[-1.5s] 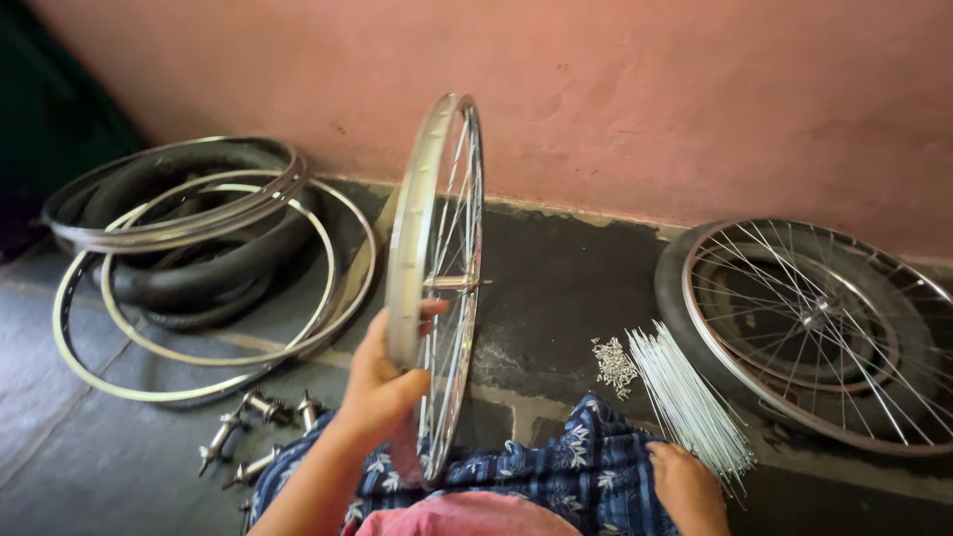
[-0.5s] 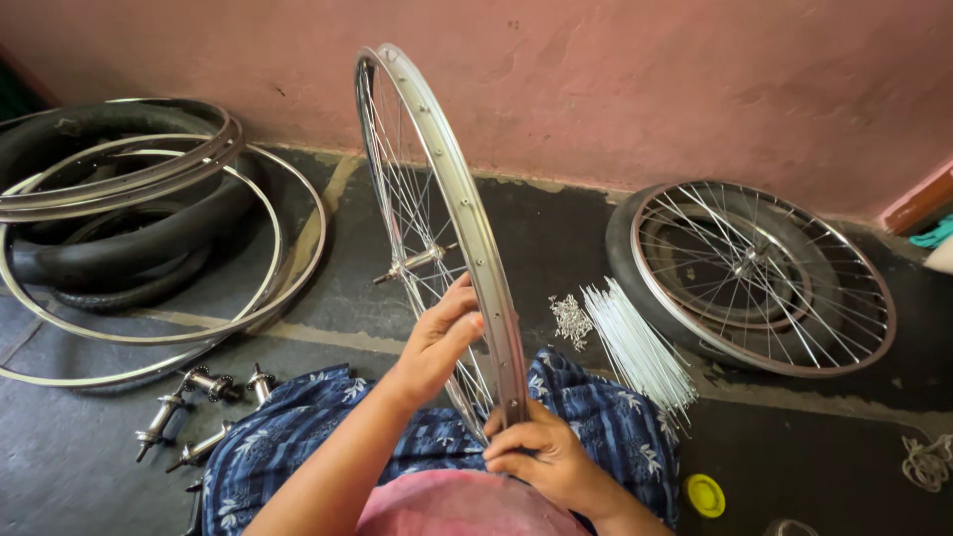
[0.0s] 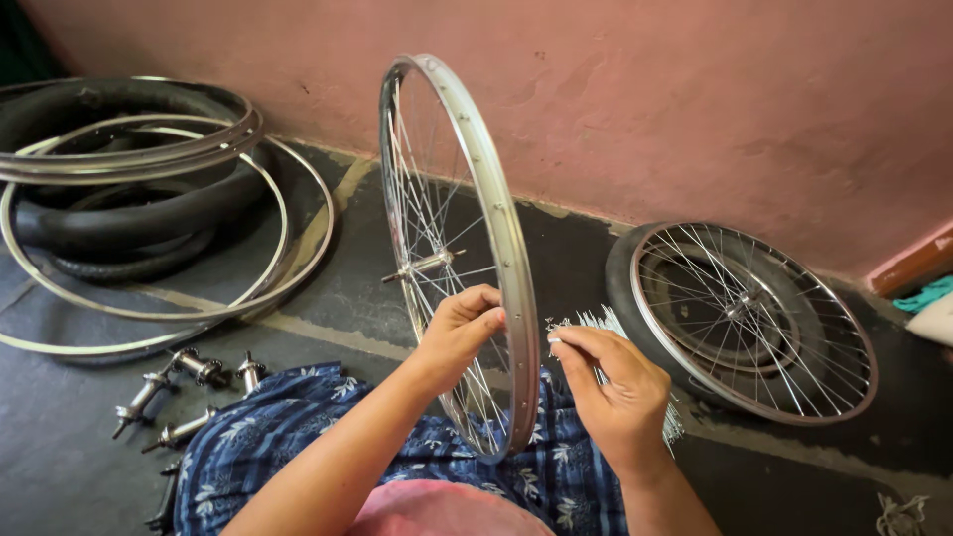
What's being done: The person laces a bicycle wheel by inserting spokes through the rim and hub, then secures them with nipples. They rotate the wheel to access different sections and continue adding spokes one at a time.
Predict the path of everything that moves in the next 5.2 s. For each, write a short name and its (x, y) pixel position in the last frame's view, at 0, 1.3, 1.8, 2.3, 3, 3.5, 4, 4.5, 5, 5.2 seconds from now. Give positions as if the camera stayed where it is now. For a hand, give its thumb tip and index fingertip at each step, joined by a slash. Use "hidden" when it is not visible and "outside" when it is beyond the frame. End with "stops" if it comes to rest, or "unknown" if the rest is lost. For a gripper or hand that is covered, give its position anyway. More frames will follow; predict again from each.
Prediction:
small silver spoke nipple: (554, 341) (515, 316) hidden hidden hidden hidden hidden hidden hidden hidden
left hand: (504, 311)/(513, 312) (505, 325)/(513, 304) (536, 373)/(522, 302) (530, 403)/(522, 330) (518, 428)/(516, 361) (519, 428)/(520, 365) (517, 431)/(518, 369) (507, 445)/(521, 389) (511, 429)/(526, 389) (520, 418)/(530, 384)
right hand: (560, 348)/(565, 332) (527, 331)/(524, 312) (538, 358)/(520, 323) (532, 392)/(517, 359) (508, 404)/(511, 390) (509, 405)/(511, 393) (510, 409)/(512, 397) (531, 315)/(525, 299) (494, 143)/(470, 118) (496, 148)/(471, 123)

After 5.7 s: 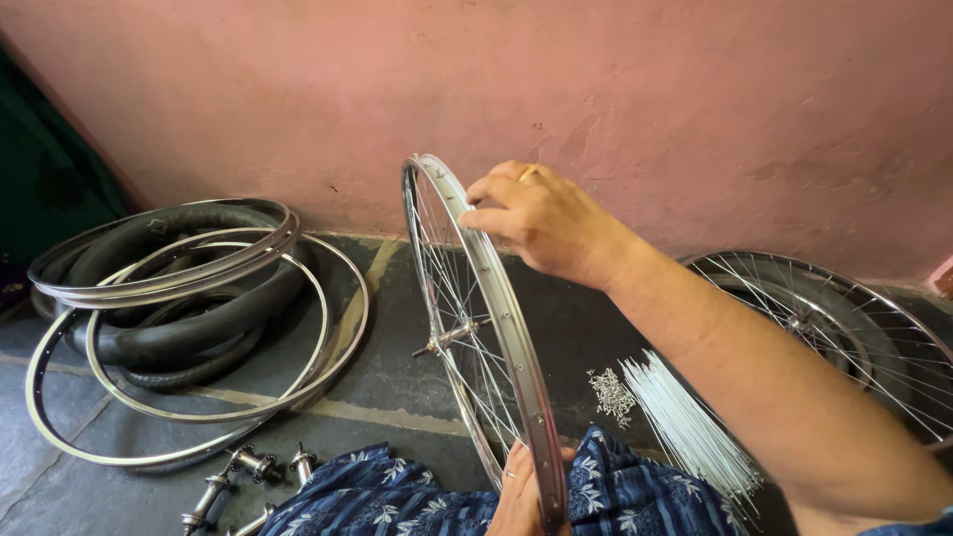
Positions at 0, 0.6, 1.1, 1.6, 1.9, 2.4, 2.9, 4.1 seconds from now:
left hand: (569, 484)/(571, 449) (547, 503)/(558, 444) (547, 490)/(554, 454) (496, 478)/(452, 405) (515, 446)/(457, 355) (518, 460)/(476, 373) (521, 475)/(483, 391) (522, 494)/(491, 423)
right hand: (491, 237)/(469, 223) (501, 205)/(501, 206) (533, 291)/(478, 261) (517, 393)/(483, 355) (515, 434)/(486, 402) (496, 339)/(486, 319) (493, 342)/(489, 334) (498, 255)/(479, 218)

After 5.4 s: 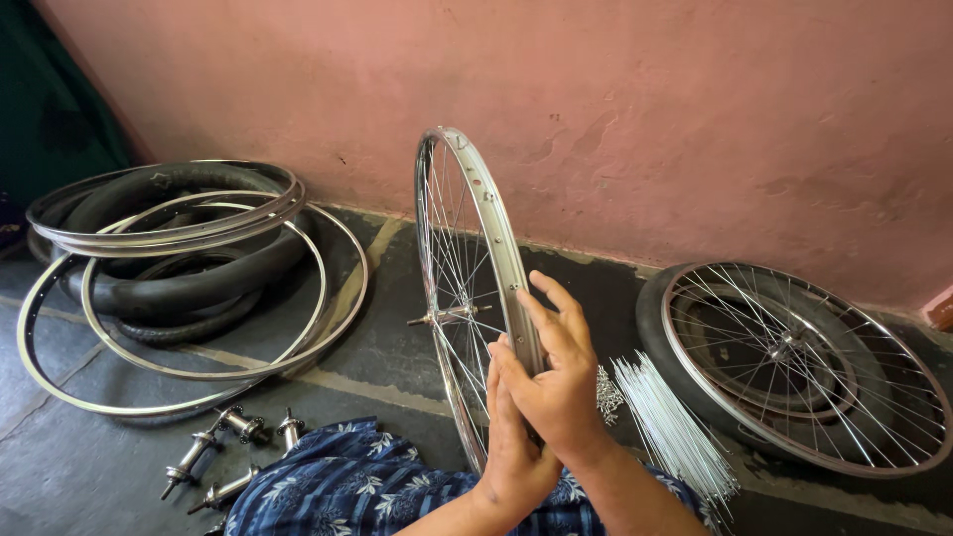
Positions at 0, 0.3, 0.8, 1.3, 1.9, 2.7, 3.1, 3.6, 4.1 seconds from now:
left hand: (558, 421)/(502, 358) (558, 427)/(506, 364) (557, 435)/(515, 371) (555, 436)/(503, 372) (546, 456)/(514, 381) (543, 463)/(520, 391) (549, 469)/(534, 410) (567, 423)/(502, 345) (557, 439)/(519, 383)
right hand: (500, 346)/(520, 292) (506, 349)/(523, 294) (509, 347)/(528, 297) (491, 361)/(517, 303) (545, 256)/(529, 232) (522, 232)/(509, 224) (539, 264)/(529, 243) (549, 366)/(542, 338) (542, 415)/(536, 392)

